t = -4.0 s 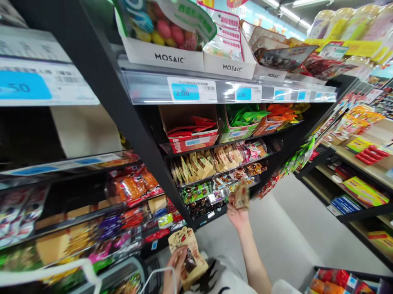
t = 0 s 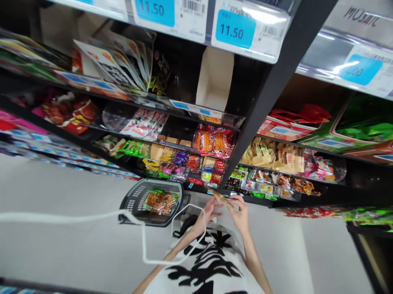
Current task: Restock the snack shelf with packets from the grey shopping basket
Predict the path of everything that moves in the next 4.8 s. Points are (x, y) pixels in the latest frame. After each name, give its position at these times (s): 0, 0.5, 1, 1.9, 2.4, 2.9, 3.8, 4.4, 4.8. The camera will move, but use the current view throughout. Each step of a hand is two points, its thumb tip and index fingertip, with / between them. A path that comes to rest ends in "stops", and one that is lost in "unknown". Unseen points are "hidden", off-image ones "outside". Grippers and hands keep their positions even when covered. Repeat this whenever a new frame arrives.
tan snack packet: (222, 199) (210, 197) (245, 191) (289, 161) (294, 159) (294, 159) hidden hidden hidden
grey shopping basket: (153, 203) (153, 203) (153, 203) (153, 203) (153, 203) (153, 203) (153, 203) (145, 197) (151, 198)
left hand: (212, 204)/(218, 197) (210, 202)/(218, 201) (223, 216)/(227, 213) (223, 215)/(227, 214) (222, 219)/(224, 218) (208, 216)/(211, 215) (125, 224)/(131, 219) unknown
right hand: (227, 204)/(226, 205) (220, 214)/(212, 209) (258, 203)/(255, 202) (297, 167)/(298, 162) unknown

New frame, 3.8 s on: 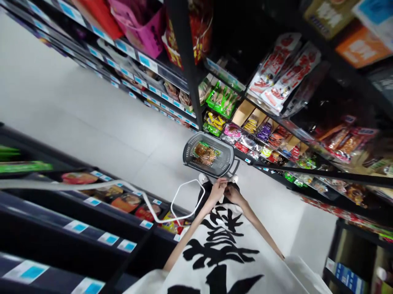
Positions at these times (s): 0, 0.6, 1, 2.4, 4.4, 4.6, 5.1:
green and white packet of orange snacks: hidden hidden hidden hidden (235, 184) (248, 196) (274, 220)
green-edged packet of orange snacks: hidden hidden hidden hidden (242, 199) (256, 210) (278, 236)
right hand: (226, 192)/(224, 189) (216, 170)/(215, 167) (212, 160)/(213, 157) (198, 153)/(200, 150) (250, 203)/(250, 195) (258, 210)/(259, 207) (275, 235)/(282, 239)

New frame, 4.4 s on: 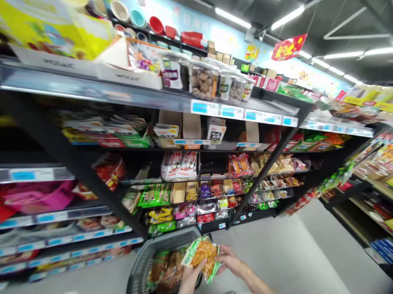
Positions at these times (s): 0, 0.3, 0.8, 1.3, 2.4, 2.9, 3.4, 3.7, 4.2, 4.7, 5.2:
green and white packet of orange snacks: (198, 255) (215, 254) (247, 252) (280, 249) (263, 228) (264, 230) (265, 231) (266, 231) (260, 227) (259, 225) (274, 210)
green-edged packet of orange snacks: (211, 263) (229, 260) (272, 266) (301, 237) (280, 227) (282, 230) (279, 229) (275, 231) (287, 231) (289, 231) (290, 230)
right hand: (216, 258)/(214, 250) (228, 258)/(230, 254) (270, 269)/(275, 265) (306, 244)/(306, 246) (284, 233)/(283, 235) (285, 236)/(283, 237) (283, 236)/(280, 237) (280, 237)/(274, 237) (287, 240)/(284, 237) (290, 241)/(289, 240) (290, 239)/(289, 238)

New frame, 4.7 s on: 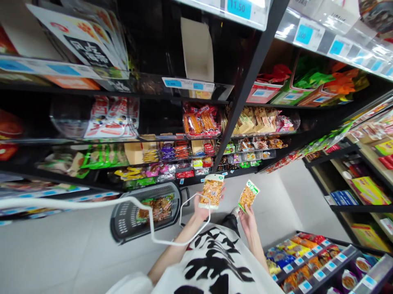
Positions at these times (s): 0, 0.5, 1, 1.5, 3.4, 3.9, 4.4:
green and white packet of orange snacks: (212, 191) (227, 179) (228, 182) (236, 192) (239, 180) (273, 176) (298, 179)
green-edged packet of orange snacks: (247, 196) (250, 195) (253, 194) (241, 198) (242, 185) (275, 180) (300, 183)
left hand: (205, 190)/(216, 182) (218, 178)/(234, 170) (223, 184)/(236, 171) (229, 189)/(238, 186) (247, 182)/(247, 177) unknown
right hand: (245, 205)/(246, 203) (246, 203)/(247, 201) (250, 202)/(251, 200) (238, 209)/(234, 201) unknown

